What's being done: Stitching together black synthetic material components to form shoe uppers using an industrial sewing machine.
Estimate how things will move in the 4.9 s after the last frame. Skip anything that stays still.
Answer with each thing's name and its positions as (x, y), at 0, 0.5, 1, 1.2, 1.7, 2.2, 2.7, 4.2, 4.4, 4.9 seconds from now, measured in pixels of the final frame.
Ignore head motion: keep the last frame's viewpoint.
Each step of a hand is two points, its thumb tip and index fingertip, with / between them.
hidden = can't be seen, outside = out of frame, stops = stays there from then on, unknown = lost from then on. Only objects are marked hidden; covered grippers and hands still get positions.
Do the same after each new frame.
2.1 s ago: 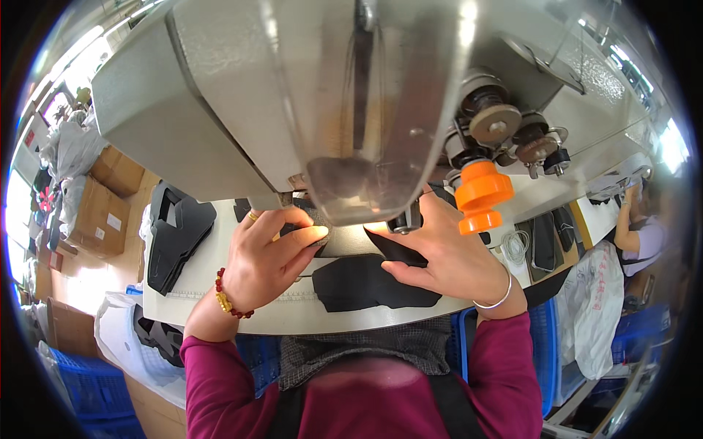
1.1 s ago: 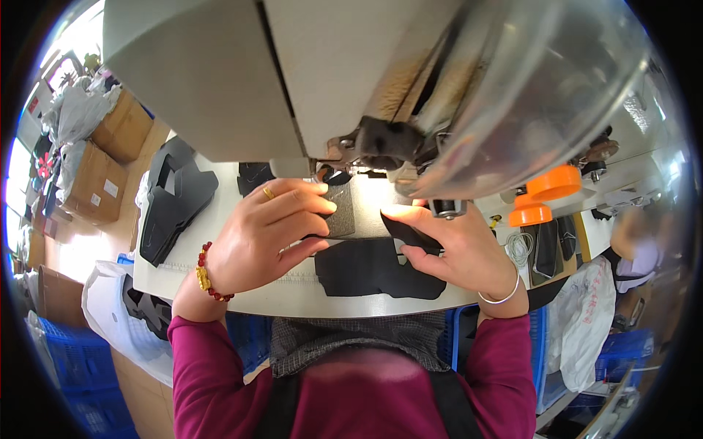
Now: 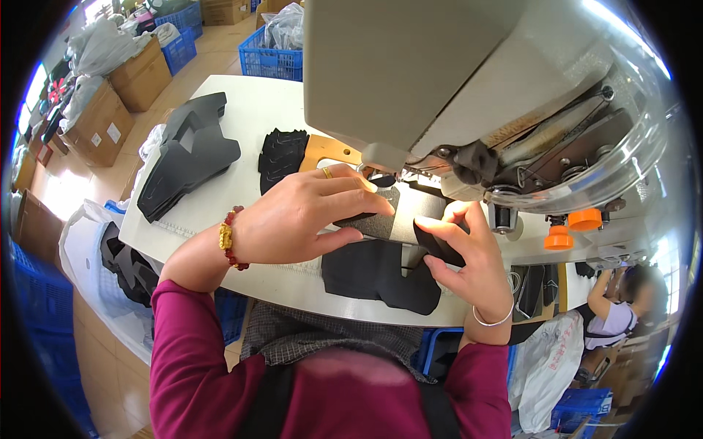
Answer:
left hand: (355, 236)/(383, 211) (356, 238)/(385, 212) (351, 238)/(377, 222) (349, 236)/(371, 230) (350, 238)/(368, 230) (342, 231)/(368, 228) (344, 221)/(352, 218) (348, 210)/(368, 204) (352, 210)/(369, 203) (346, 218)/(373, 202)
right hand: (430, 264)/(421, 227) (429, 262)/(422, 224) (429, 262)/(422, 223) (424, 261)/(419, 227) (424, 258)/(419, 222) (420, 263)/(412, 228) (421, 241)/(418, 226) (427, 236)/(423, 224) (426, 232)/(453, 220) (426, 232)/(448, 214)

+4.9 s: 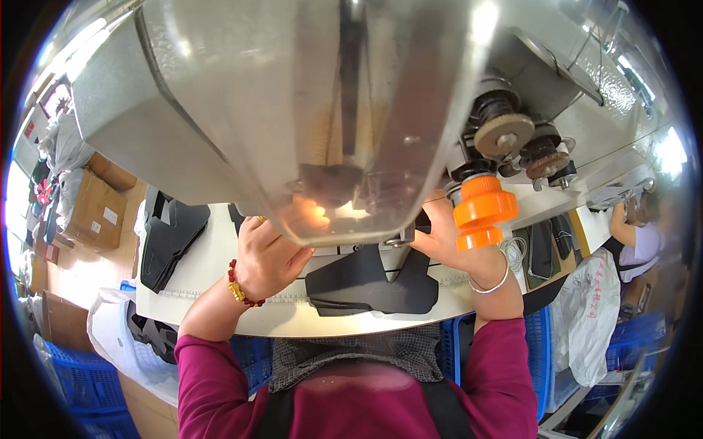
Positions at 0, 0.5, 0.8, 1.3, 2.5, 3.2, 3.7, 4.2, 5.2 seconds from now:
large black shoe upper panel: (362, 223) (372, 220) (372, 218) (377, 225) (377, 210) (152, 152) (161, 229) stops
left hand: (307, 245)/(322, 225) (316, 236)/(323, 227) (320, 232)/(328, 227) (316, 234)/(314, 225) (320, 230)/(319, 213) (180, 172)/(171, 136) (170, 268)/(151, 238) (206, 244)/(190, 203) (196, 246)/(183, 191)
right hand: (390, 234)/(411, 207) (391, 235)/(392, 208) (394, 234)/(390, 213) (399, 221)/(415, 213) (405, 212)/(416, 205) (433, 240)/(445, 200) (407, 294)/(407, 271) (412, 295)/(412, 281) (389, 312)/(383, 279)

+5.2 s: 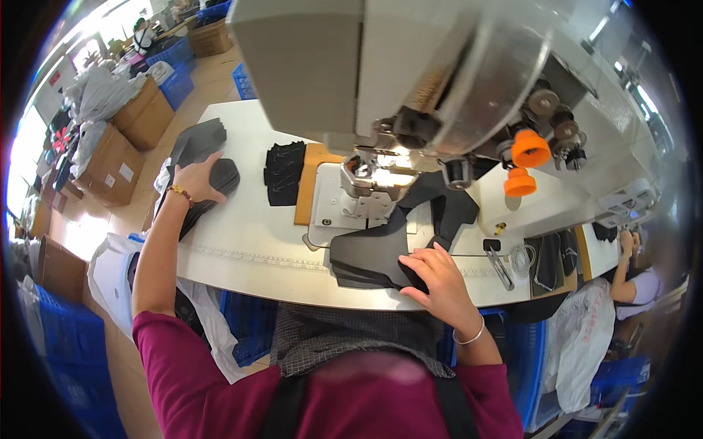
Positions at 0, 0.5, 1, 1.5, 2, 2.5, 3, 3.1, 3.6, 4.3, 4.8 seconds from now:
large black shoe upper panel: (393, 250) (415, 214) (394, 198) (393, 198) (399, 202) stops
small black fabric patch: hidden (286, 185) (286, 184) (280, 173) (358, 197) stops
left hand: (220, 204)/(218, 150) (280, 204)/(279, 199) (280, 198)/(278, 200) (283, 169)/(282, 164) (341, 217)/(352, 205) (349, 229)/(353, 210) (351, 229)/(355, 211) (353, 229)/(356, 211) (355, 229)/(361, 199) (352, 230)/(361, 197) (345, 229)/(352, 206)
right hand: (404, 294)/(405, 259) (451, 273)/(442, 234) (426, 257)/(423, 207) (408, 251)/(407, 203) (410, 249)/(409, 205) (413, 245)/(409, 198) (415, 246)/(412, 196) (416, 246)/(412, 196) (420, 242)/(415, 195) (417, 244)/(415, 196) (412, 244)/(408, 199)

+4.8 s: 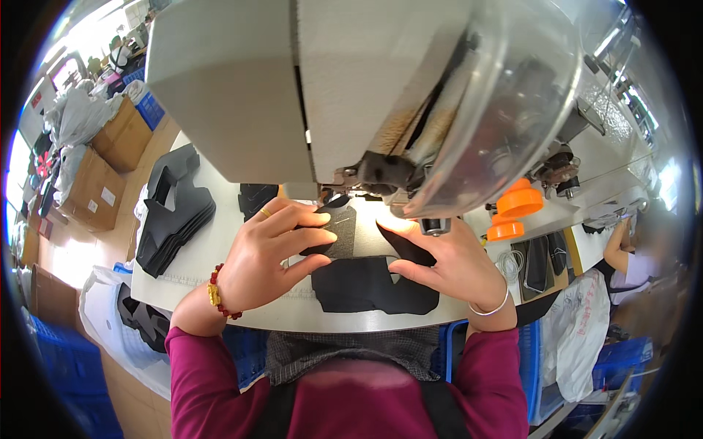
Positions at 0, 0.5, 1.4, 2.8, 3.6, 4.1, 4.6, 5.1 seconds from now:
large black shoe upper panel: (377, 230) (373, 227) (368, 230) (382, 226) (385, 232) (375, 240) (384, 228) (394, 217)
left hand: (323, 263)/(328, 239) (320, 252)/(326, 234) (318, 247)/(328, 225) (335, 238)/(346, 227) (332, 235)/(337, 231) (335, 231)/(342, 221) (335, 224)/(335, 212) (330, 220)/(335, 206)
right hand: (395, 271)/(387, 226) (384, 262)/(391, 231) (394, 250)/(395, 245) (392, 245)/(399, 238) (409, 239)/(416, 212) (407, 226)/(399, 200) (403, 224)/(404, 197) (407, 234)/(417, 196)

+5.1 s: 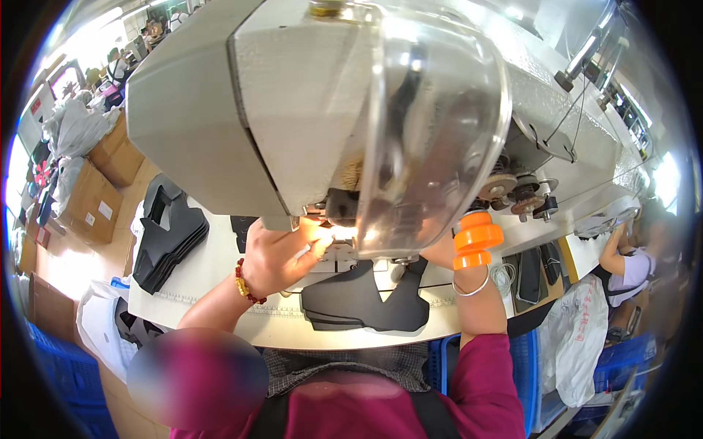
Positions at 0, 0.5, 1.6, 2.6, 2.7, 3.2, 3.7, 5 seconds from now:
large black shoe upper panel: (379, 236) hidden (167, 239) stops
large black shoe upper panel: (364, 300) (364, 300) (360, 294) (358, 257) stops
small black fabric patch: hidden hidden (251, 235) (322, 246) (323, 247) (322, 247) (325, 249) (319, 247)
left hand: (316, 241)/(319, 228) (287, 190)/(284, 162) (242, 252)/(242, 244) (294, 259)/(298, 254) (296, 261)/(301, 253) (310, 275)/(308, 255) (315, 276)/(310, 257) (308, 274)/(306, 259)
right hand: (393, 252)/(402, 214) (409, 230)/(422, 202) (391, 331)/(380, 301) (382, 296)/(377, 256) (382, 295)/(382, 256) (386, 295)/(375, 251) (391, 296)/(381, 251) (382, 294)/(381, 258)

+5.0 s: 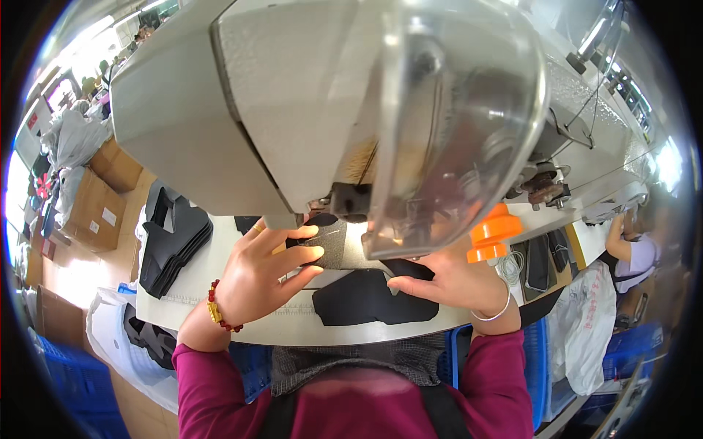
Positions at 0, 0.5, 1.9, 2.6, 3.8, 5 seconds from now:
large black shoe upper panel: (366, 248) (363, 250) (359, 247) (366, 248) (381, 255) (393, 240)
left hand: (316, 270)/(314, 255) (311, 265)/(318, 244) (318, 257)/(318, 234) (321, 256)/(327, 249) (322, 258)/(339, 250) (320, 248)/(330, 235)
right hand: (392, 287)/(391, 251) (387, 274)/(389, 258) (392, 268)/(405, 243) (400, 246)/(415, 227) (405, 257)/(403, 221) (406, 223)/(418, 211)

